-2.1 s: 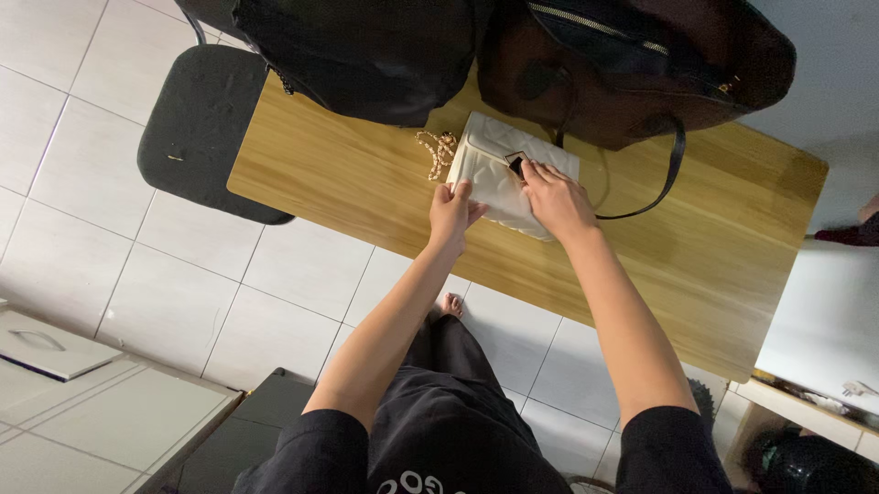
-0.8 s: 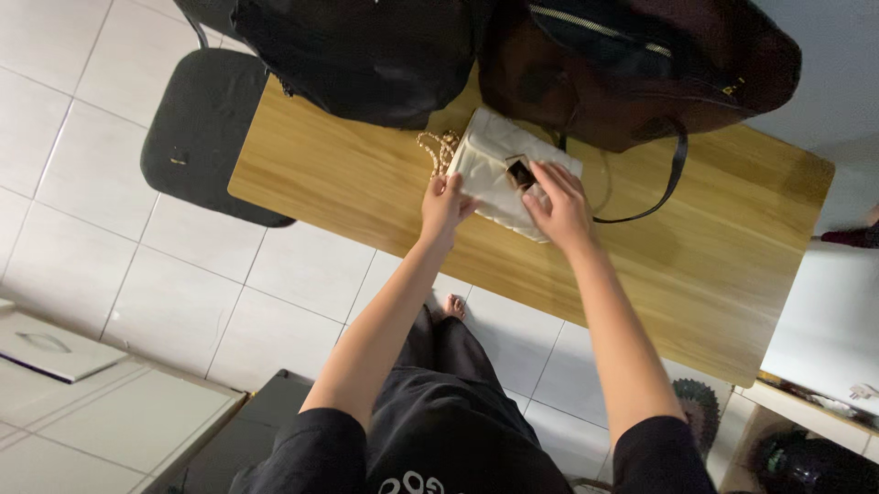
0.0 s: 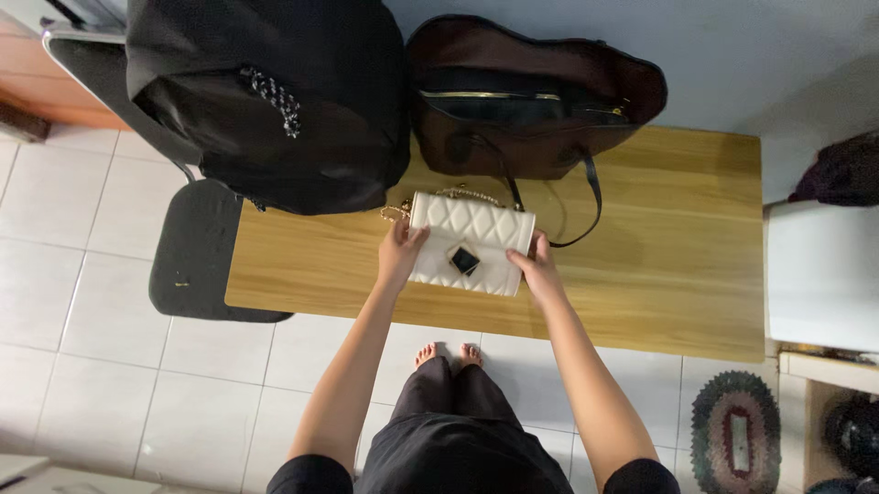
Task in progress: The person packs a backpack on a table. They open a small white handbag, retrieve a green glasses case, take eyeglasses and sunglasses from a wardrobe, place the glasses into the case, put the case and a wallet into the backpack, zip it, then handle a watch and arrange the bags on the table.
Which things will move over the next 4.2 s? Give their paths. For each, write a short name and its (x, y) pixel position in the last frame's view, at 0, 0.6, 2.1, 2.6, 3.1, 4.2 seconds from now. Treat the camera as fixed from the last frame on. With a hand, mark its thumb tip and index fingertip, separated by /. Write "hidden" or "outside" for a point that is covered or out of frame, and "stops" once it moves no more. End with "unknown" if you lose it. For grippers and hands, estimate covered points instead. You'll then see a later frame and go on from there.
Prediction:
white quilted handbag: (470, 244) (510, 320) (737, 156) (732, 151) (718, 141) (718, 141)
left hand: (427, 229)/(414, 228) (464, 326)/(449, 307) (691, 160)/(676, 153) (690, 163)/(673, 133) (743, 180)/(742, 138) (440, 393)/(386, 393)
right hand: (510, 252)/(522, 232) (550, 337)/(569, 312) (767, 173)/(780, 164) (761, 170)/(783, 152) (762, 183)/(813, 140) (450, 372)/(430, 302)

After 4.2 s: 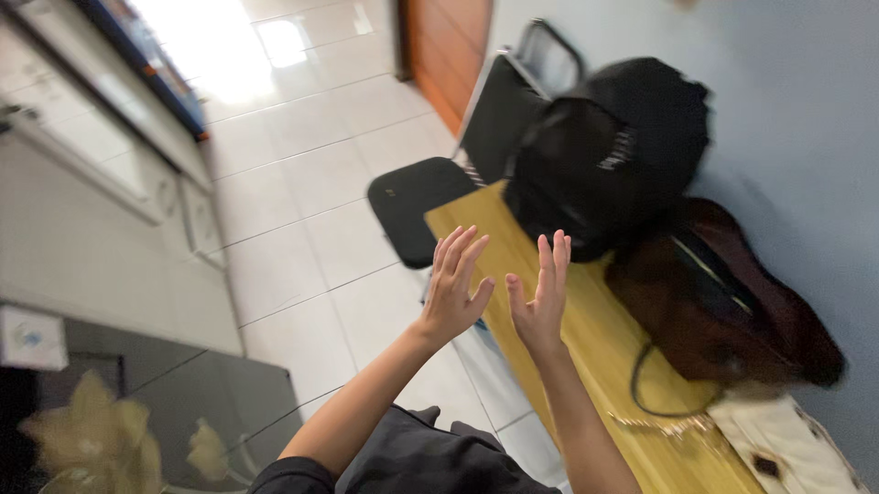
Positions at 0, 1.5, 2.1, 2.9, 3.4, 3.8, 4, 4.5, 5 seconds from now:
green glasses case: hidden outside outside outside outside outside outside outside (77, 234)
left hand: (490, 280)/(484, 237) outside outside outside outside outside outside outside (74, 253)/(89, 237)
right hand: (508, 275)/(542, 237) outside outside outside outside outside outside (13, 219)/outside (155, 216)/(140, 217)

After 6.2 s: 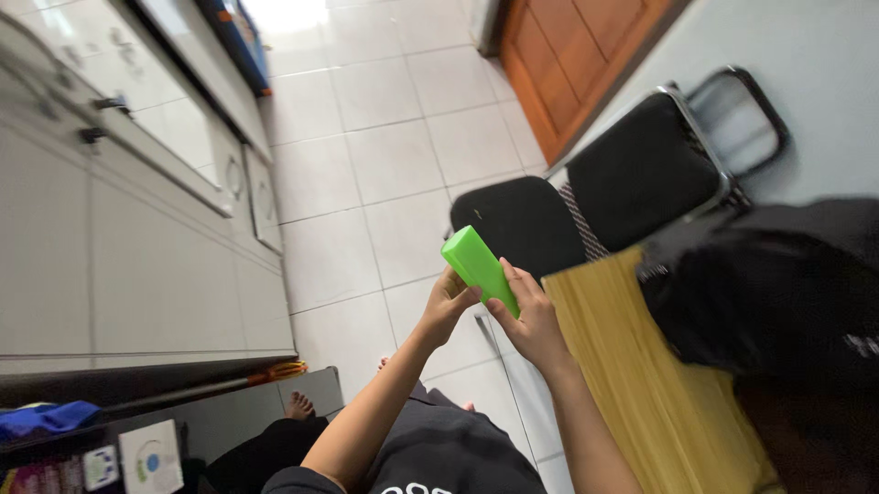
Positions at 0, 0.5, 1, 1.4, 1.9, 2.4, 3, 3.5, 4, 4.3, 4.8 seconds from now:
green glasses case: (481, 272) (581, 304) (632, 333) (627, 336) (607, 357) (627, 373) (629, 370) (640, 368) (645, 382) stops
left hand: (479, 285)/(482, 263) (575, 317)/(578, 296) (610, 327)/(619, 312) (605, 310)/(621, 315) (621, 329)/(608, 327) (609, 312)/(606, 320) (606, 336)/(599, 337) (602, 344)/(597, 329) (594, 315)/(595, 282) (550, 295)/(541, 254) (414, 247)/(388, 209)
right hand: (489, 299)/(504, 261) (591, 334)/(610, 299) (677, 350)/(648, 342) (675, 355)/(666, 337) (665, 366)/(653, 356) (656, 414)/(645, 407) (646, 407)/(638, 405) (648, 402)/(669, 399) (624, 334)/(652, 311) (574, 295)/(597, 261) (417, 246)/(428, 204)

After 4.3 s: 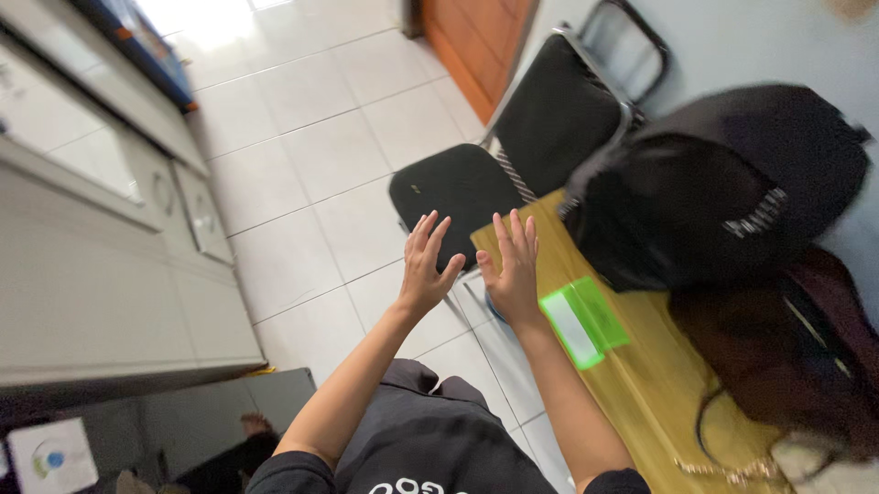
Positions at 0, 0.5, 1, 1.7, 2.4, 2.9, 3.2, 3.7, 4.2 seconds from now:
white mirrored wardrobe door: (66, 123) (66, 123) (66, 123) (66, 123) outside outside outside outside outside
left hand: (463, 259)/(446, 221) (315, 234)/(279, 200) (103, 202)/(41, 177) outside outside outside outside outside outside
right hand: (479, 253)/(495, 217) (309, 231)/(317, 189) (109, 200)/(97, 157) outside outside outside outside outside outside

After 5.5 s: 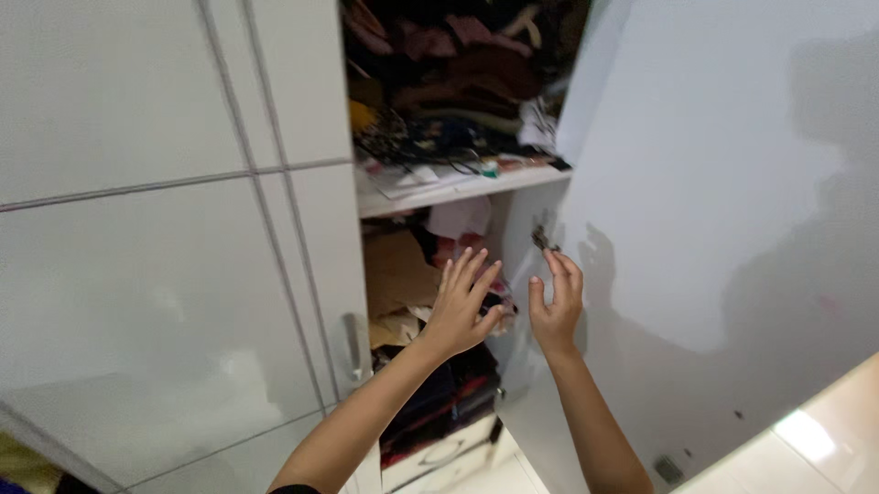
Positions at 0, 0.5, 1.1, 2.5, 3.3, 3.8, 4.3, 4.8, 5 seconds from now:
black-framed eyeglasses: (450, 159) (450, 159) (443, 153) (589, 286) outside outside outside outside hidden
left hand: (500, 311)/(498, 264) (439, 218)/(440, 176) (435, 217)/(432, 171) (542, 283)/(541, 242) (625, 461)/(629, 454) outside outside outside outside
right hand: (536, 276)/(546, 252) (470, 167)/(476, 145) (458, 168)/(469, 142) (616, 315)/(622, 309) outside outside outside outside unknown

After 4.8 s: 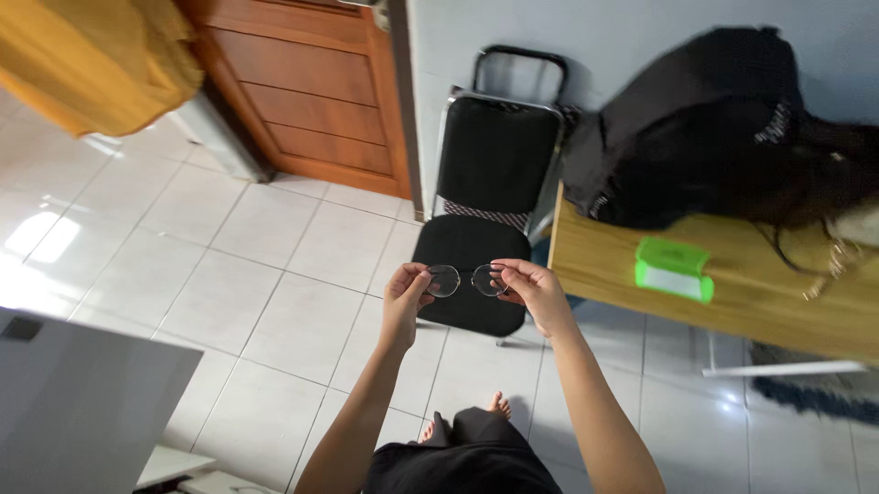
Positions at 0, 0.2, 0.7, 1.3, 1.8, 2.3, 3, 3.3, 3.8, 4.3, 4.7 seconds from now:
green glasses case: (673, 270) (673, 270) (673, 270) (673, 270) (673, 270) (693, 279) (695, 280) (698, 274) (706, 269) stops
black-framed eyeglasses: (464, 280) (521, 295) (669, 334) (767, 336) (730, 292) (707, 278) (705, 283) (711, 278) stops
left hand: (426, 271)/(427, 272) (481, 281)/(482, 283) (616, 312)/(615, 314) (684, 326)/(680, 319) (652, 299)/(642, 283) (663, 291)/(665, 266) (664, 292)/(666, 267) (665, 298)/(656, 268) (672, 276)/(662, 246) (640, 281)/(622, 258) (582, 329)/(558, 314)
right hand: (505, 271)/(494, 265) (560, 298)/(551, 284) (697, 350)/(684, 336) (788, 358)/(775, 347) (747, 310)/(738, 304) (720, 291)/(718, 286) (718, 299)/(720, 287) (724, 293)/(726, 274) (706, 268)/(705, 239) (659, 269)/(648, 238) (599, 317)/(581, 286)

